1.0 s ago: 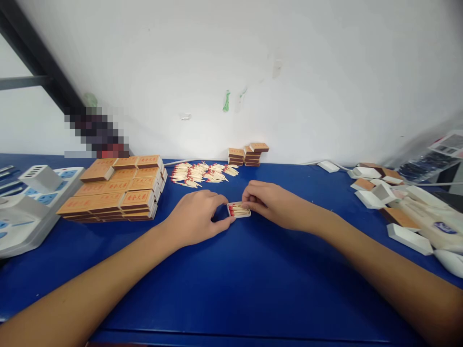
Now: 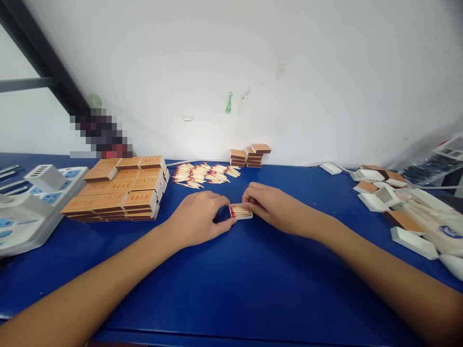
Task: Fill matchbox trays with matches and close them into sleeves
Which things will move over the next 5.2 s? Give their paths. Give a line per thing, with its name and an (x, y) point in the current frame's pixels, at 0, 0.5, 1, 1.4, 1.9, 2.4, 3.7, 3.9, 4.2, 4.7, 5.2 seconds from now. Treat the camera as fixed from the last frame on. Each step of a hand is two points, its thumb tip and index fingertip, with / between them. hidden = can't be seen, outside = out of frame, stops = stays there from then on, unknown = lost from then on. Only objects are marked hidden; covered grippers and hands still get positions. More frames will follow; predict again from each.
white matchbox tray with matches: (241, 211) (243, 213) (246, 221) (245, 217) (242, 212) (242, 212) (244, 214) (244, 213) (243, 211) (244, 212) (244, 214)
small bunch of red-tipped matches: hidden hidden (213, 184) (251, 195) (255, 194) (255, 196) (258, 191) (257, 193) (243, 207) hidden hidden
left hand: (233, 218)/(230, 208) (235, 221)/(231, 210) (238, 229)/(233, 220) (236, 225)/(234, 214) (234, 219)/(232, 206) (234, 220)/(232, 207) (237, 222)/(235, 209) (236, 221)/(235, 208) (235, 219)/(233, 208) (236, 220)/(234, 208) (236, 223)/(234, 210)
right hand: (245, 204)/(248, 211) (238, 191)/(237, 194) (217, 184)/(219, 186) (253, 193)/(256, 197) (264, 195)/(266, 200) (262, 197)/(264, 201) (262, 191)/(262, 191) (263, 190)/(263, 194) (253, 205)/(253, 209) stops

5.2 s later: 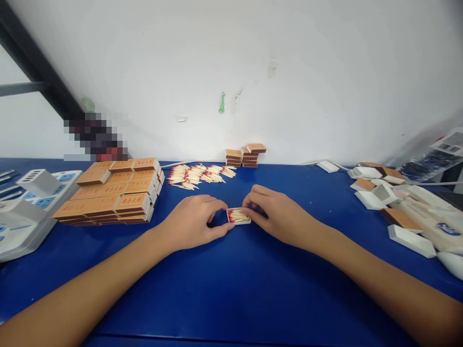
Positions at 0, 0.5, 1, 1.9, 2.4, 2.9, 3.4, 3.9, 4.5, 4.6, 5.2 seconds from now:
right hand: (245, 209)/(245, 212) (246, 208)/(244, 212) (243, 211)/(245, 213) (249, 211)/(246, 215) (254, 212)/(249, 215) (251, 214)/(240, 216) (244, 215)/(242, 216) (244, 215)/(243, 216) (253, 202)/(252, 205) (273, 179)/(274, 182) (352, 180)/(366, 184)

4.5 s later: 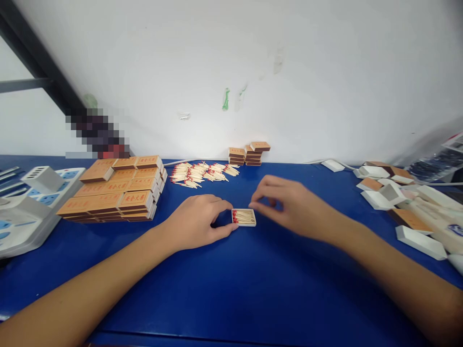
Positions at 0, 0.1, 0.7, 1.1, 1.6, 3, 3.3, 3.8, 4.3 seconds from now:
white matchbox tray with matches: (244, 217) (244, 217) (243, 214) (241, 214) (240, 210) (239, 202) (240, 197) stops
orange matchbox sleeve: (260, 146) (260, 146) (260, 146) (260, 146) (268, 145) (261, 200) (265, 196) stops
left hand: (235, 224)/(234, 211) (235, 224)/(234, 211) (234, 222)/(233, 209) (234, 222)/(232, 209) (233, 218)/(231, 206) (233, 209)/(233, 199) (233, 203)/(233, 193) stops
right hand: (257, 200)/(256, 203) (278, 177)/(279, 180) (358, 178)/(374, 183) (303, 157)/(305, 160) (260, 147)/(272, 145) (260, 209)/(258, 199) (261, 207)/(259, 196) (263, 209)/(258, 194) (259, 205)/(255, 192)

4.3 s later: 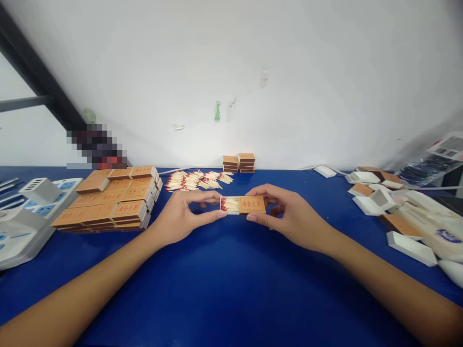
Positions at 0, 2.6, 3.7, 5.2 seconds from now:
orange matchbox sleeve: (252, 204) (110, 183) (115, 183) (115, 183)
white matchbox tray: (326, 171) (326, 171) (324, 170) (234, 216)
left hand: (225, 213)/(227, 201) (125, 171)/(116, 164) (223, 209)/(222, 210) (231, 227)/(221, 214)
right hand: (248, 215)/(246, 201) (256, 201)/(249, 193) (325, 168)/(325, 172) (238, 188)/(243, 192)

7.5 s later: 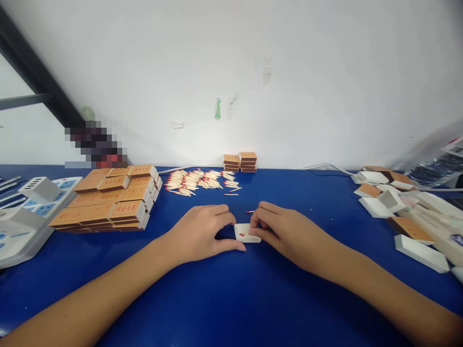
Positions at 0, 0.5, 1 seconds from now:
white rounded case: (458, 275) (458, 275) outside
left hand: (246, 249)/(232, 230) (248, 254)/(236, 231) (255, 249)/(249, 224)

